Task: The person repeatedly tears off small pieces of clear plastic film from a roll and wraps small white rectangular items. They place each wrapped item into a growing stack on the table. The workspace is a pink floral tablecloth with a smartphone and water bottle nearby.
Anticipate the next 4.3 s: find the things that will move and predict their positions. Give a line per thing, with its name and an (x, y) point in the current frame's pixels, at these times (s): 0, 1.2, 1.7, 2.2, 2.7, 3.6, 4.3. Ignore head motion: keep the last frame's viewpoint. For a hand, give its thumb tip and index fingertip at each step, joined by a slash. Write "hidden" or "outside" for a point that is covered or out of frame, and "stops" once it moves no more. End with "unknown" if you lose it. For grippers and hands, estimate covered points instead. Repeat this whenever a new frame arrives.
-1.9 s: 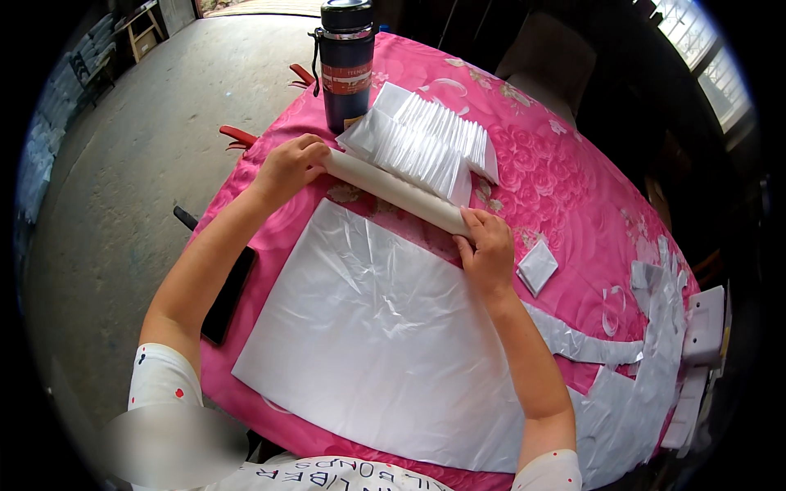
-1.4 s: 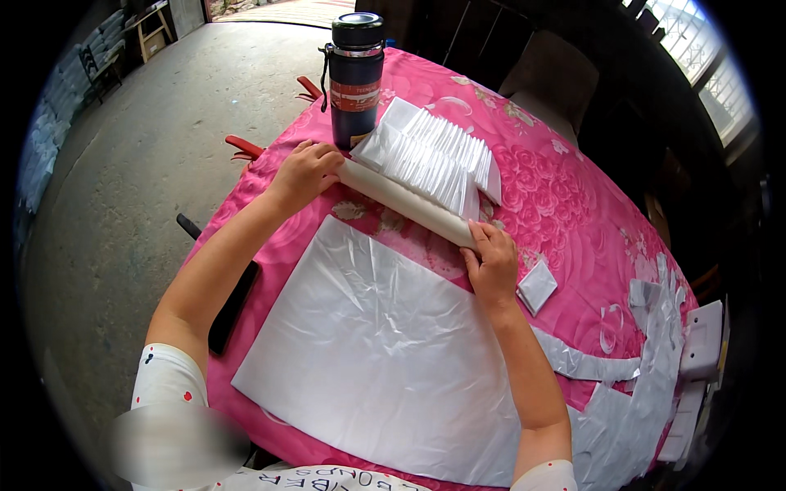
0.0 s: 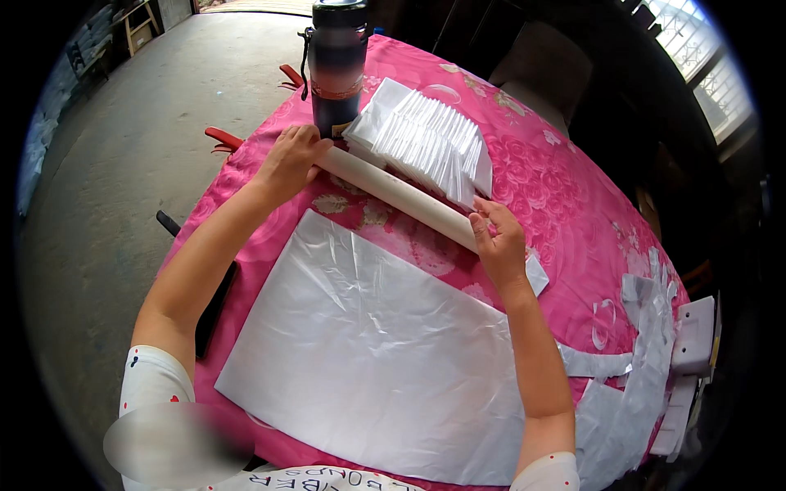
white plastic tube: (395, 193) (399, 196) (405, 249) (487, 361) (467, 408) (478, 416) (481, 429)
thin translucent plastic bag: hidden hidden hidden hidden hidden (572, 441) (441, 430)
left hand: (316, 166)/(326, 143) (312, 165)/(324, 146) (312, 196)/(332, 171) (372, 394)/(389, 366) (419, 457)/(445, 431) (469, 479)/(495, 448) (352, 399)/(355, 395)
right hand: (469, 221)/(477, 199) (470, 193)/(461, 190) (462, 283)/(453, 268) (475, 435)/(502, 394) (450, 460)/(484, 436) (587, 443)/(590, 441) outside/(486, 485)

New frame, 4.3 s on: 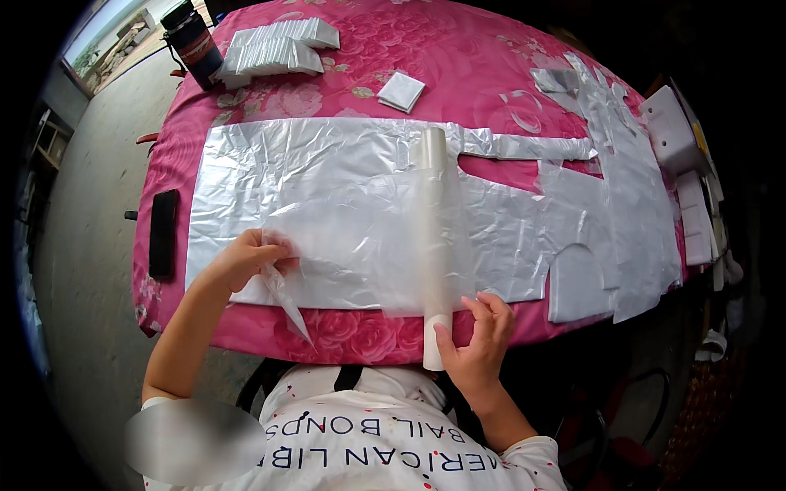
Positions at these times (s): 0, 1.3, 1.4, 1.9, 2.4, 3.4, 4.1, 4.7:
thin translucent plastic bag: (375, 245) (402, 245) (394, 241) (377, 235) (395, 238) (432, 214) (334, 219) (362, 187)
left hand: (286, 249)/(291, 249) (285, 218)/(283, 228) (280, 217)/(278, 226) (224, 218)/(225, 213) (424, 241)/(434, 203) (422, 251)/(426, 210) (407, 249)/(403, 210) (324, 234)/(327, 205)
right hand: (435, 328)/(463, 299) (625, 286)/(626, 280) (502, 319)/(519, 311) (433, 345)/(455, 343) (432, 348)/(452, 347) (589, 134)/(583, 116) (268, 231)/(273, 164) (457, 102)/(455, 98)

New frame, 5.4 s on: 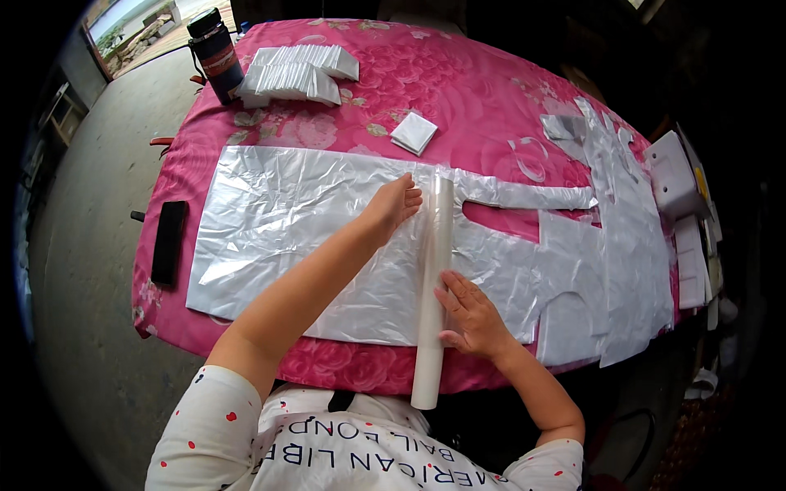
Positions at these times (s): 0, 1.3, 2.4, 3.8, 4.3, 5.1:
white plastic tube: (435, 288) (232, 245) (329, 239) (315, 336) (307, 356) (353, 270)
thin translucent plastic bag: (375, 252) (231, 232) (340, 197) (336, 302) (405, 261) (378, 259)
left hand: (408, 172)/(416, 183) (248, 350)/(205, 308) (300, 325)/(318, 321) (281, 383)/(291, 389) (275, 400)/(279, 392) (368, 365)/(379, 312)
right hand: (438, 331)/(440, 284) (216, 241)/(238, 192) (286, 269)/(300, 235) (387, 241)/(384, 247) (465, 198)/(467, 209) (408, 192)/(414, 196)

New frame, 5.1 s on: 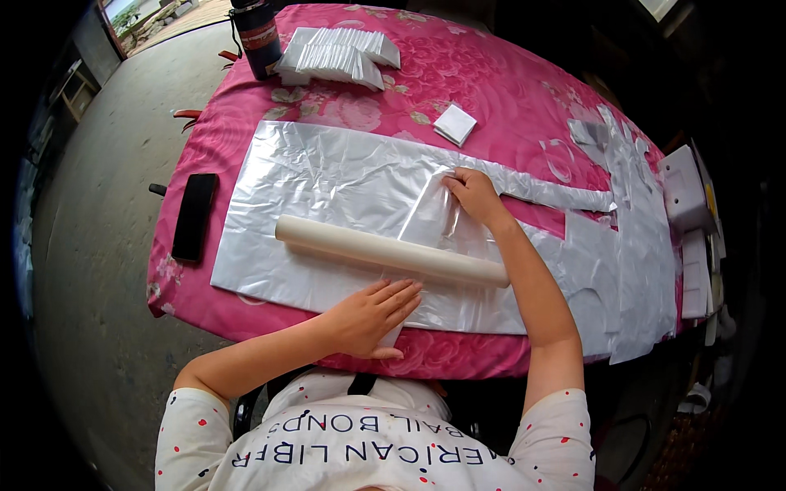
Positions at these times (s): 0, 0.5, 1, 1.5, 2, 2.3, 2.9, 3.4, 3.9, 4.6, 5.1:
white plastic tube: (393, 254) (407, 269) (432, 297) (430, 193) stops
thin translucent plastic bag: (416, 245) (417, 239) (408, 254) (407, 273) (405, 303) (406, 293) (411, 241) (415, 250) (407, 284) (409, 257) (416, 263)
left hand: (402, 350)/(416, 297) (407, 369)/(422, 318) (408, 379)/(422, 328) (385, 374)/(410, 344) (375, 361)/(394, 352) (375, 327)/(404, 295) (407, 293)/(408, 249) (399, 285)/(410, 248) (375, 315)/(402, 288) (397, 271)/(384, 222) (433, 299)/(419, 234)
right hand: (446, 183)/(450, 187) (439, 292)/(440, 260) (474, 312)/(470, 280) (456, 227)/(448, 194) (423, 311)/(402, 292) (414, 305)/(404, 291) (419, 267)/(423, 271) (432, 273)/(420, 240) (424, 303)/(414, 292) (421, 262)/(428, 275) (429, 280)/(440, 268)

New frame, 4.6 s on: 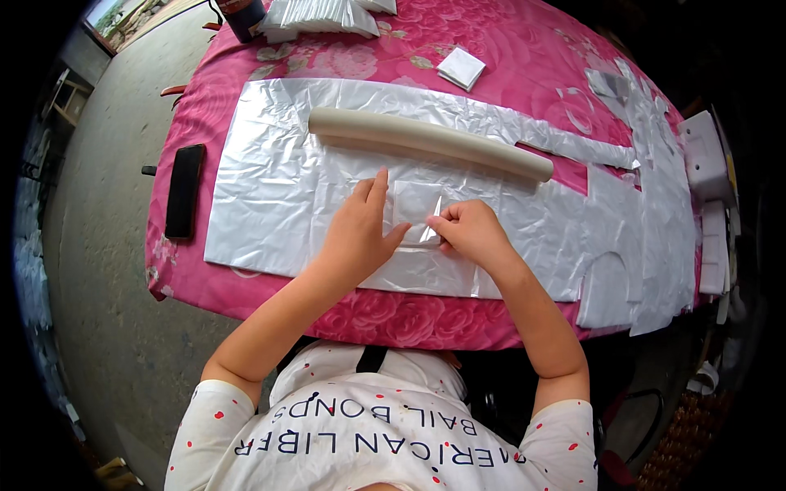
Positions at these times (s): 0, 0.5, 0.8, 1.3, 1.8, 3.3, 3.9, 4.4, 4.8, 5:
white plastic tube: (435, 140) (435, 140) (435, 140) (435, 140) (435, 140) (474, 231) (483, 233) stops
thin translucent plastic bag: (418, 215) (426, 221) (413, 313) (369, 323) (485, 53) (460, 64) stops
thin translucent plastic bag: hidden hidden hidden hidden hidden hidden (613, 265) (493, 238) (458, 251) (462, 254)
left hand: (404, 230)/(387, 176) (445, 261)/(428, 188) (401, 346)/(428, 283) (359, 337)/(385, 301) outside (477, 280)/(486, 213) (490, 275)/(503, 220) (450, 260)/(448, 244) (436, 276)/(431, 268) (447, 293)/(432, 282)
right hand: (430, 220)/(439, 234) (441, 240)/(452, 225) (449, 270)/(456, 248) (395, 336)/(383, 285) (501, 78)/(503, 72) (565, 247)/(579, 221) (623, 260)/(629, 263) (442, 324)/(454, 281) (435, 312)/(450, 288) (436, 299)/(449, 287)

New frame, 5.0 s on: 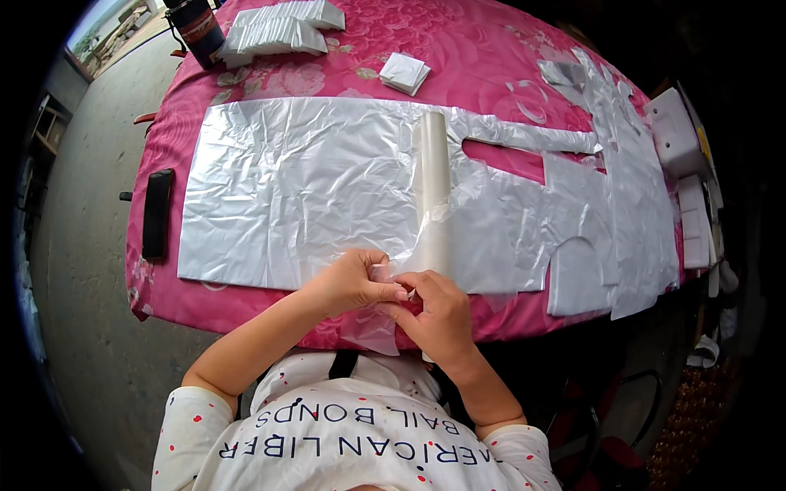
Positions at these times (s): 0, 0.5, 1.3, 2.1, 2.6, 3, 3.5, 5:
thin translucent plastic bag: (411, 252) (411, 249) (414, 245) (382, 231) (385, 231) (400, 219) (404, 205) (373, 196)
left hand: (401, 292)/(386, 283) (398, 290)/(389, 273) (374, 270)/(377, 276) (216, 216)/(214, 206) (425, 250)/(430, 205) (419, 254)/(420, 209) unknown
right hand: (388, 298)/(400, 285) (399, 291)/(410, 281) (415, 299)/(432, 300) (431, 327)/(450, 319) (432, 329)/(451, 323) (433, 255)/(455, 266) (520, 112)/(506, 104) (451, 266)/(453, 220)

